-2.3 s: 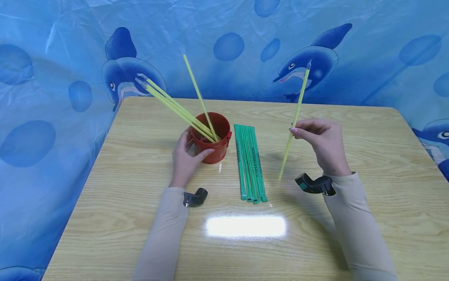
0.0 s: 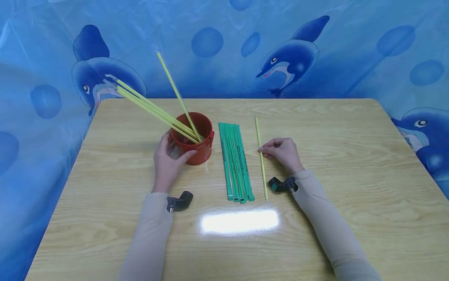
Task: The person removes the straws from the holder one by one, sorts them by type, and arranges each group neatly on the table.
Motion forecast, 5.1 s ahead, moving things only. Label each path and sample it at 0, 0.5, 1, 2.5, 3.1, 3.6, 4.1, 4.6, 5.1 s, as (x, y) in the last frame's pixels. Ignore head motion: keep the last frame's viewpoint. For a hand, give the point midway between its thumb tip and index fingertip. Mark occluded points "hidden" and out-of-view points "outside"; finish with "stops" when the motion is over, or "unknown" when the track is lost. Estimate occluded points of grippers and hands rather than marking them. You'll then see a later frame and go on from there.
right hand: (265, 148) (265, 148) (265, 149) (265, 141) (233, 120) (212, 112) (195, 103) (188, 107) (184, 111)

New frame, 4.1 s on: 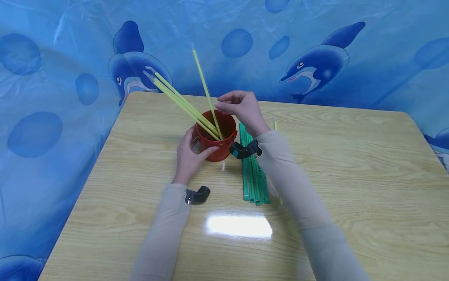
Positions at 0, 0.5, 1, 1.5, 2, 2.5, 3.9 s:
yellow wrapped straw: (208, 94) (208, 94) (203, 97) (204, 96) (213, 92) (224, 87) (267, 78)
right hand: (221, 102) (214, 105) (210, 109) (211, 109) (218, 105) (228, 101) (260, 95)

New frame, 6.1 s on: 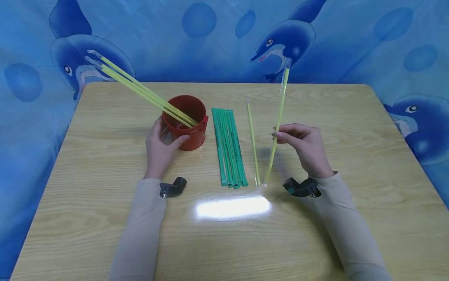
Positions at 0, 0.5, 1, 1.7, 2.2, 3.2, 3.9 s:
yellow wrapped straw: (276, 130) (271, 133) (263, 136) (263, 145) stops
right hand: (280, 132) (274, 133) (267, 131) (265, 137) unknown

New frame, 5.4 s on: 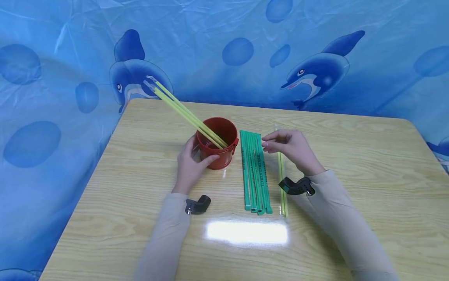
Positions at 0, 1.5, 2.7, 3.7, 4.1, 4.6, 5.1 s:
yellow wrapped straw: (192, 115) (192, 115) (187, 120) (191, 116) (199, 107) (214, 93) (231, 85)
right hand: (267, 141) (214, 119) (201, 127) (204, 126) (210, 118) (221, 111) (232, 106)

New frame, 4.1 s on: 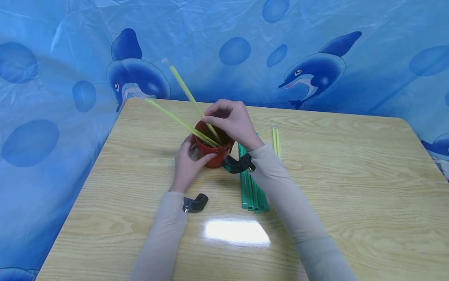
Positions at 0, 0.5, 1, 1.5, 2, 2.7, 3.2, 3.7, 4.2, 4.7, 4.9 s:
yellow wrapped straw: (196, 106) (211, 92) (227, 84) (246, 78) (265, 77) (282, 93) (282, 109) (277, 126) (291, 138) (292, 153) (289, 155)
right hand: (207, 117) (218, 110) (228, 105) (241, 102) (253, 104) (270, 114) (276, 126) (275, 141) (290, 148) (295, 156) (292, 157)

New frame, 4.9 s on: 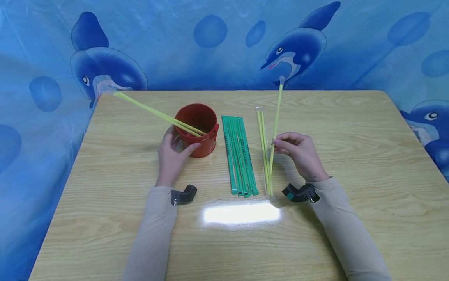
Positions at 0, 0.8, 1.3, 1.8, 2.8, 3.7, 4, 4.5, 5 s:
yellow wrapped straw: (274, 140) (273, 143) (277, 144) (279, 150) (275, 153) stops

